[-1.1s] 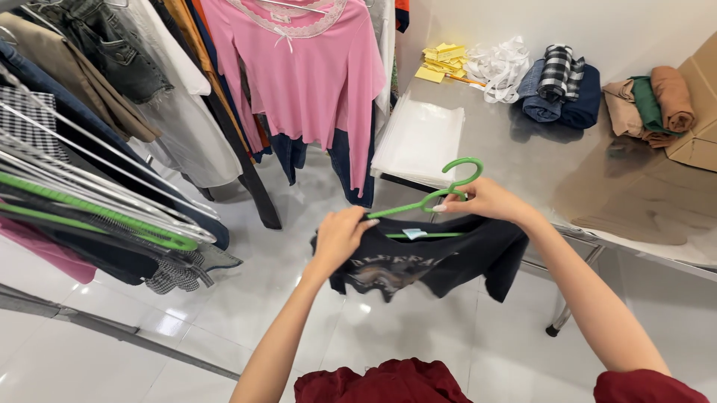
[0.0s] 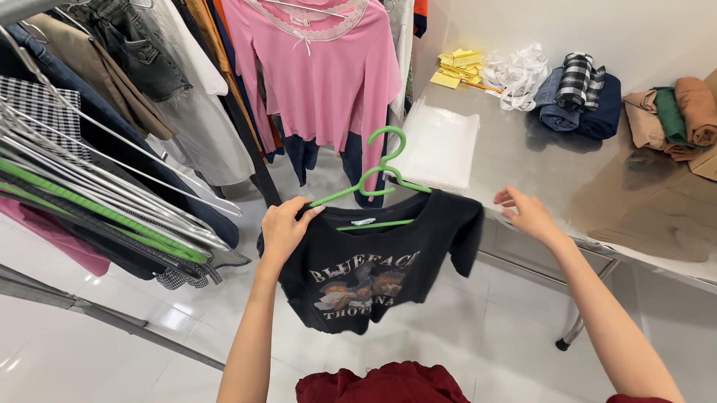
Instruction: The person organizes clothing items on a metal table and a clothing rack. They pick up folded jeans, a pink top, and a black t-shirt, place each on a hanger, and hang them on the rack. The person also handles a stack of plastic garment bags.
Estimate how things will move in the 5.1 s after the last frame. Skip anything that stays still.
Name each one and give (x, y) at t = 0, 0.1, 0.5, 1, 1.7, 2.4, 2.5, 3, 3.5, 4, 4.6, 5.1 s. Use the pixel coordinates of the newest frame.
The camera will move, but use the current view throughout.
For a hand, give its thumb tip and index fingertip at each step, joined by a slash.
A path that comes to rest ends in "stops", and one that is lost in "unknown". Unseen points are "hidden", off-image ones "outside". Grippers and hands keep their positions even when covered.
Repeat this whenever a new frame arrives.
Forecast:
black graphic t-shirt: (367, 266) (366, 264) (390, 258) (399, 253) (340, 189) (290, 63) (293, 66) (308, 70) (308, 70) (308, 70) (308, 70) hidden
green plastic hanger: (375, 190) (379, 193) (397, 183) (426, 170) (331, 94) outside outside outside outside outside hidden hidden
left hand: (320, 208)/(314, 209) (322, 209)/(316, 211) (331, 204)/(326, 190) (284, 195)/(292, 184) (313, 136)/(305, 123) (270, 53)/(275, 54) (267, 51)/(271, 53) (274, 70)/(278, 73) (278, 139)/(283, 137) (359, 180)/(363, 180) (579, 189)/(580, 188) (642, 159)/(641, 162)
right hand: (501, 214)/(496, 200) (486, 219)/(482, 196) (453, 205)/(455, 203) (488, 196)/(492, 199) (381, 133)/(375, 136) (324, 14)/(317, 16) (327, 19)/(320, 22) (344, 20)/(349, 2) (395, 107)/(396, 100) (514, 220)/(511, 237) outside outside

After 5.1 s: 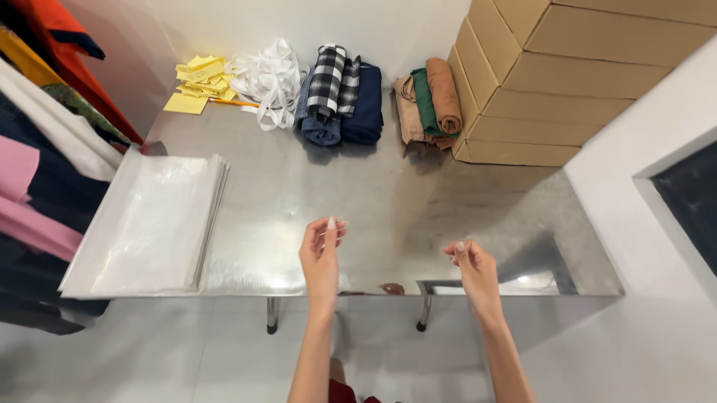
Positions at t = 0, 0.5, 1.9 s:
rolled brown garment: (444, 95) (444, 95) (445, 116)
left hand: (333, 222)/(339, 222) (359, 124)/(348, 138) (401, 142)/(401, 152)
right hand: (459, 240)/(455, 264) (443, 146)/(440, 153) (466, 136)/(467, 142)

